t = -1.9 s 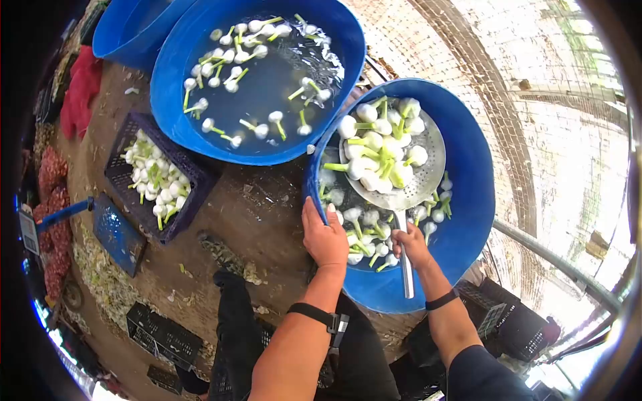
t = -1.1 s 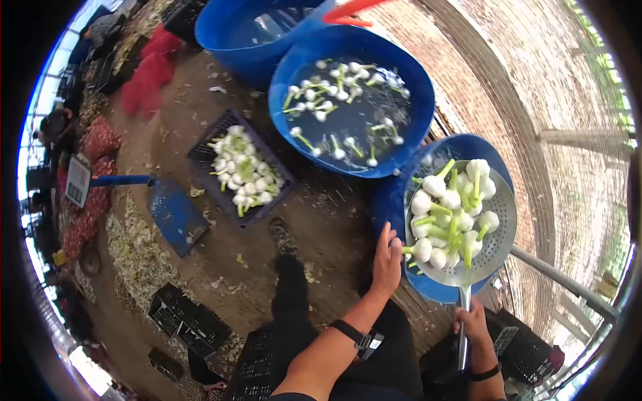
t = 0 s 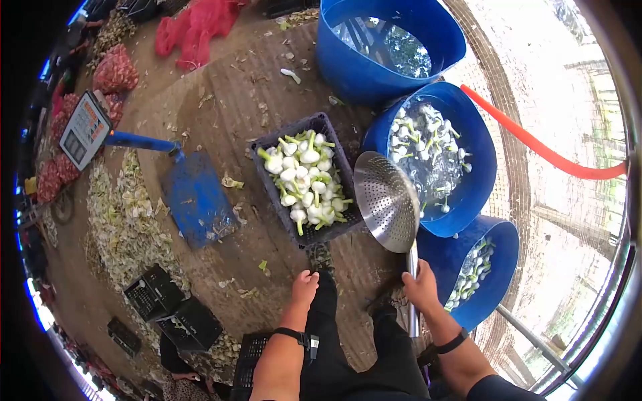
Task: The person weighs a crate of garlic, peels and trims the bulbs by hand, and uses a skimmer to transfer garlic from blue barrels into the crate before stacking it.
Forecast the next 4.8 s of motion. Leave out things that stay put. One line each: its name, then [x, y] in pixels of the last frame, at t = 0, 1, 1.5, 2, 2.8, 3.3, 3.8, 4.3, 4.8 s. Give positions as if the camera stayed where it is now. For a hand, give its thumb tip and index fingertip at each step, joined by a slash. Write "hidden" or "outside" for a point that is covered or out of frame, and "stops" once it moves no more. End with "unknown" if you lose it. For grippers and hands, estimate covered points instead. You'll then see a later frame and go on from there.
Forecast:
metal skimmer: [389, 207] [486, 297] [455, 263] [467, 257] [503, 301] [488, 310] [401, 234] [400, 230] [519, 289]
scoopful of garlic bulbs: hidden hidden [451, 254] [465, 244] [515, 291] [502, 301] [384, 216] [336, 185] hidden
left hand: [316, 272]/[307, 269] [462, 271]/[452, 261] [461, 271]/[452, 264] [464, 271]/[454, 264] [460, 274]/[452, 265] [465, 315]/[459, 299] [343, 279]/[325, 270] [305, 308]/[295, 301] [385, 306]/[377, 297]
right hand: [406, 274]/[415, 265] [475, 325]/[473, 330] [453, 292]/[452, 294] [461, 292]/[461, 293] [487, 342]/[486, 339] [474, 363]/[474, 358] [400, 303]/[407, 292] [404, 302]/[414, 289] [492, 338]/[493, 339]

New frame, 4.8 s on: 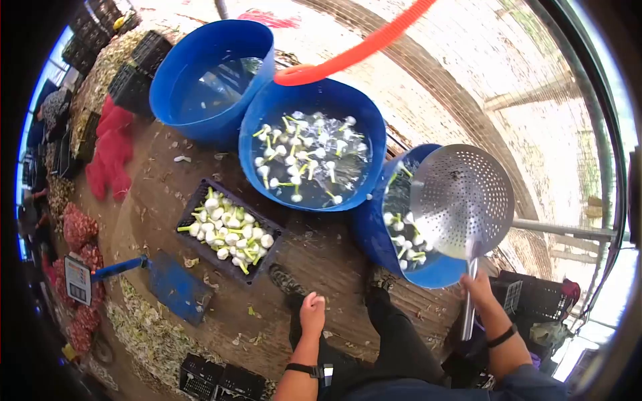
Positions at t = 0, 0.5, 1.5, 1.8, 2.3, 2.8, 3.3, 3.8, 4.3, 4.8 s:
metal skimmer: [462, 206] [458, 225] [403, 199] [412, 196] [399, 206] [405, 215] [415, 213] [437, 218] [428, 235] [244, 231]
scoopful of garlic bulbs: hidden hidden [384, 201] [388, 193] [375, 213] [380, 223] [381, 210] [408, 211] [399, 222] [254, 226]
left hand: [320, 299]/[314, 294] [363, 308]/[355, 302] [350, 330]/[343, 327] [353, 329]/[344, 326] [355, 326]/[346, 325] [355, 335]/[349, 331] [360, 328]/[352, 325] [361, 330]/[354, 326] [339, 306]/[332, 300] [222, 250]/[228, 248]
right hand: [462, 277]/[465, 277] [460, 261]/[463, 264] [412, 236]/[413, 236] [420, 235]/[421, 236] [417, 239]/[420, 235] [426, 248]/[426, 247] [429, 252]/[429, 252] [449, 262]/[446, 260] [454, 288]/[450, 285] [289, 281]/[294, 275]

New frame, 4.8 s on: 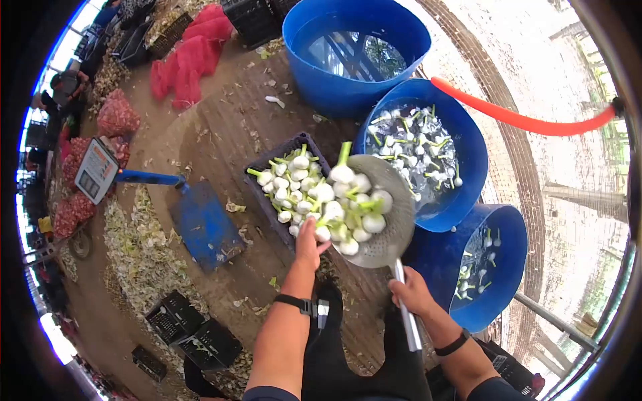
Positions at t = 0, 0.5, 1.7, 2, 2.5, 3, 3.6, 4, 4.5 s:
metal skimmer: [372, 216] [339, 202] [431, 173] [416, 172] [417, 180] stops
scoopful of garlic bulbs: [350, 208] [304, 194] hidden hidden hidden hidden hidden hidden hidden
garlic bulb with green stem: hidden hidden hidden hidden hidden [289, 212] [318, 226] [323, 230] [303, 234]
strip of garlic peel: hidden hidden hidden hidden hidden hidden hidden [312, 237] [251, 255]
left hand: [312, 219]/[313, 218] [291, 222]/[289, 221] [285, 311]/[284, 307] [295, 312]/[292, 310] [312, 271]/[303, 266] [294, 214]/[290, 219] [303, 224]/[307, 223] [308, 236]/[314, 237] [251, 264]/[256, 267]
right hand: [390, 284]/[393, 279] [358, 262]/[369, 254] [433, 218]/[440, 215] [422, 210]/[430, 208] [427, 219]/[437, 226] [437, 214]/[448, 223] [328, 221]/[327, 223] [322, 228]/[328, 227] [313, 233]/[323, 221]

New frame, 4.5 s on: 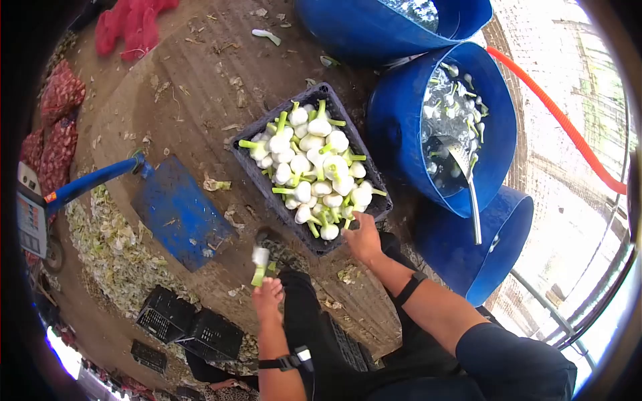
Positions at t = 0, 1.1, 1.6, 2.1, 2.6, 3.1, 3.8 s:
white garlic bulb: hidden hidden hidden hidden [263, 176] [281, 166] hidden
left hand: [264, 277]/[269, 278] [300, 334]/[289, 333] [298, 333]/[289, 333] [294, 332]/[285, 333] [290, 332]/[281, 332] [289, 329]/[282, 330] [275, 246]/[265, 232]
right hand: [344, 231]/[355, 213] [322, 225]/[328, 207] [334, 171]/[341, 159] [344, 143]/[350, 143] [275, 174]/[279, 173] [291, 164]/[292, 166] [374, 226]/[378, 223]

